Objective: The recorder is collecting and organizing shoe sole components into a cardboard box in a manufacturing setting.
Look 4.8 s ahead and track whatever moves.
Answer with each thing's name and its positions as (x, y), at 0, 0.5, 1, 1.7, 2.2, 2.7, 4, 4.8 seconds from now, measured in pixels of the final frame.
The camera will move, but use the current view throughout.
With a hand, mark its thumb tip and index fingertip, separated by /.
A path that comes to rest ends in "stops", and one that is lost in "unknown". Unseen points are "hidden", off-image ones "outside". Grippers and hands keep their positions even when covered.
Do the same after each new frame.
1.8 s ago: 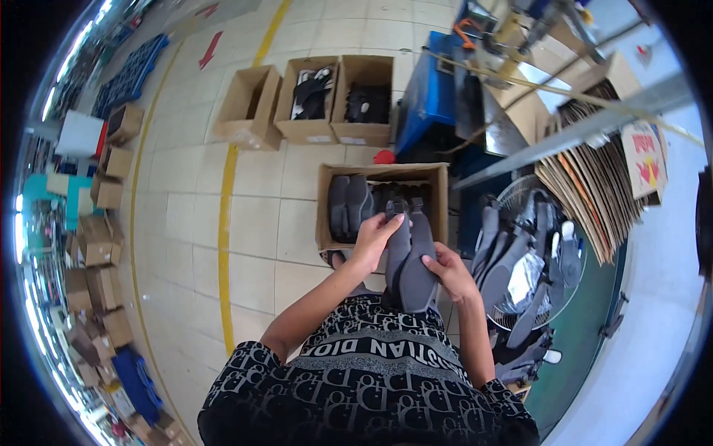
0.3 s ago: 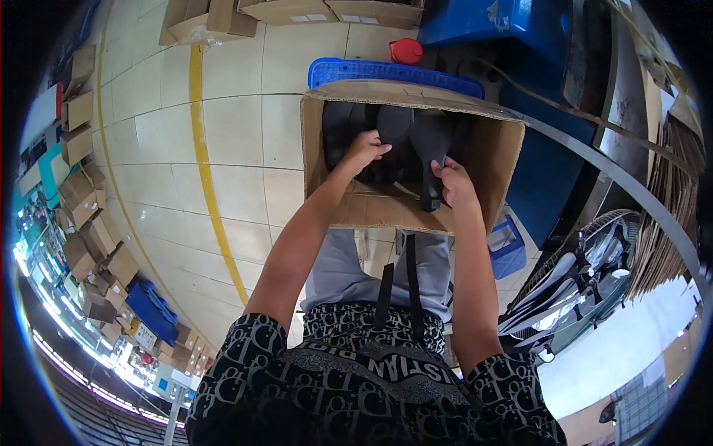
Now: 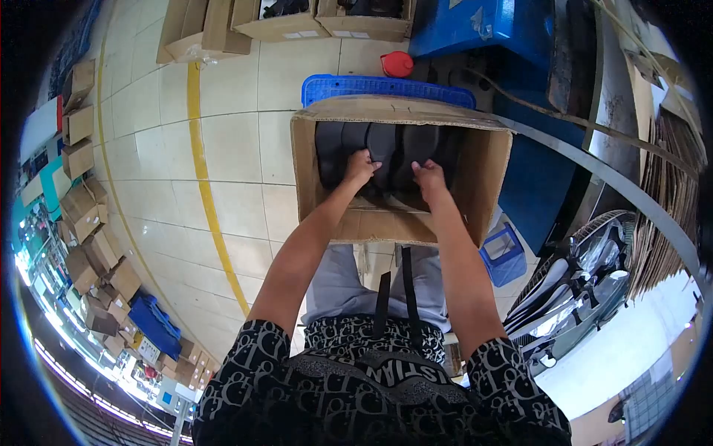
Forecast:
dark gray shoe sole: (419, 153) (415, 150) (409, 154) (396, 149) stops
dark gray shoe sole: hidden hidden hidden hidden hidden (602, 258) (423, 311) (434, 186)
dark gray shoe sole: hidden hidden hidden hidden hidden (602, 275) (437, 325) (457, 181)
left hand: (383, 165)/(381, 157) (386, 162)/(382, 158) (385, 164)/(375, 166) (382, 156)/(370, 163) (364, 192)/(360, 186) (440, 243)/(441, 230) (421, 332)/(432, 292) (441, 177)/(430, 181)
right hand: (411, 163)/(412, 161) (408, 159)/(416, 160) (406, 167)/(407, 166) (402, 158)/(403, 160) (399, 168)/(412, 167) (600, 286)/(602, 280) (447, 325)/(441, 313) (461, 191)/(460, 186)

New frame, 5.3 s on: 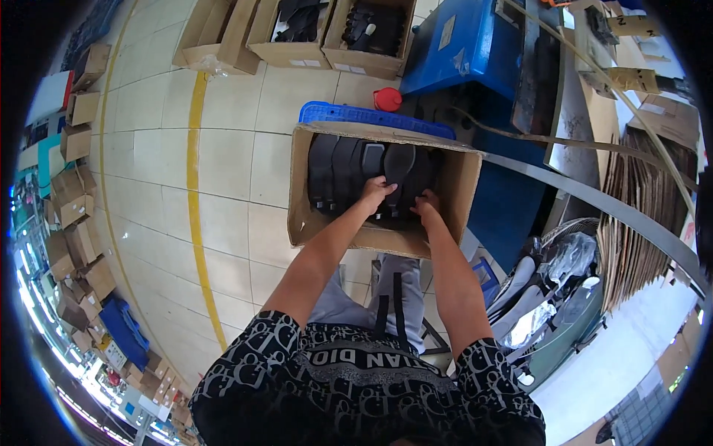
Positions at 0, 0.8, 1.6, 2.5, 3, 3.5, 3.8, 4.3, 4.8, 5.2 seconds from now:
dark gray shoe sole: (398, 172) (382, 171) stops
dark gray shoe sole: (419, 180) (403, 175) hidden hidden hidden hidden hidden (411, 273) hidden hidden
dark gray shoe sole: hidden hidden (521, 332) (496, 325) (499, 320) hidden hidden hidden hidden hidden
dark gray shoe sole: hidden hidden (559, 318) (559, 318) (578, 321) (509, 321) (494, 342) (384, 328) (380, 199) (317, 194)
dark gray shoe sole: hidden hidden hidden hidden (573, 318) (508, 316) (505, 337) (408, 311) (419, 195) (413, 170)
left hand: (395, 187)/(393, 185) (364, 194)/(355, 187) (494, 307)/(493, 288) (502, 301)/(491, 293) (500, 308)/(494, 300) (512, 313)/(503, 303) (508, 336)/(507, 323) (413, 322)/(421, 292) (378, 222)/(380, 222) (337, 209)/(342, 206)
right hand: (412, 198)/(415, 191) (397, 186)/(402, 190) (517, 343)/(524, 341) (510, 330)/(511, 322) (570, 333)/(573, 328) (510, 330)/(511, 326) (504, 344)/(503, 338) (433, 318)/(427, 308) (427, 199)/(424, 204) (430, 174)/(430, 179)

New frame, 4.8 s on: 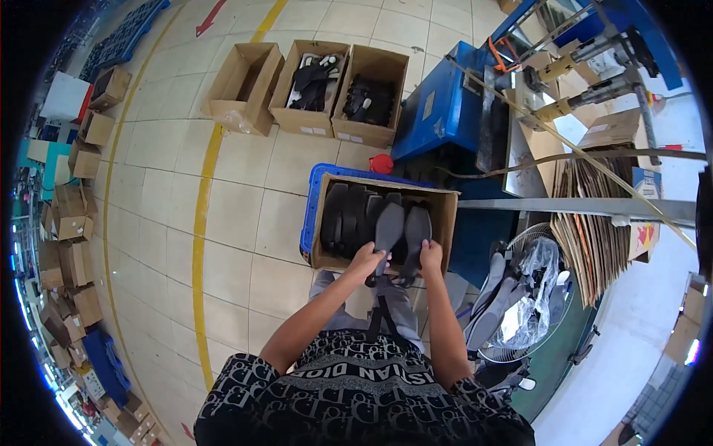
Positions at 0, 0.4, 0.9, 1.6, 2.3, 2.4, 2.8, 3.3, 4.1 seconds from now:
dark gray shoe sole: (388, 232) (339, 228) (393, 222) (407, 234) hidden hidden hidden (411, 234) hidden
flat cardboard sheet: hidden hidden hidden hidden (589, 249) (589, 249) (586, 241) (587, 229) (646, 315)
left hand: (385, 251)/(387, 253) (353, 242)/(356, 241) (395, 235)/(395, 236) (399, 238)/(392, 234) (351, 236)/(350, 233) (337, 243)/(338, 239) (325, 262)/(328, 258) (302, 280)/(302, 272) (324, 255)/(326, 246)
right hand: (422, 238)/(419, 244) (423, 226)/(423, 231) (421, 251)/(421, 244) (418, 336)/(416, 330) (588, 264)/(592, 261) (584, 261)/(588, 256) (585, 255)/(584, 247) (589, 234)/(591, 233) (660, 348)/(661, 348)

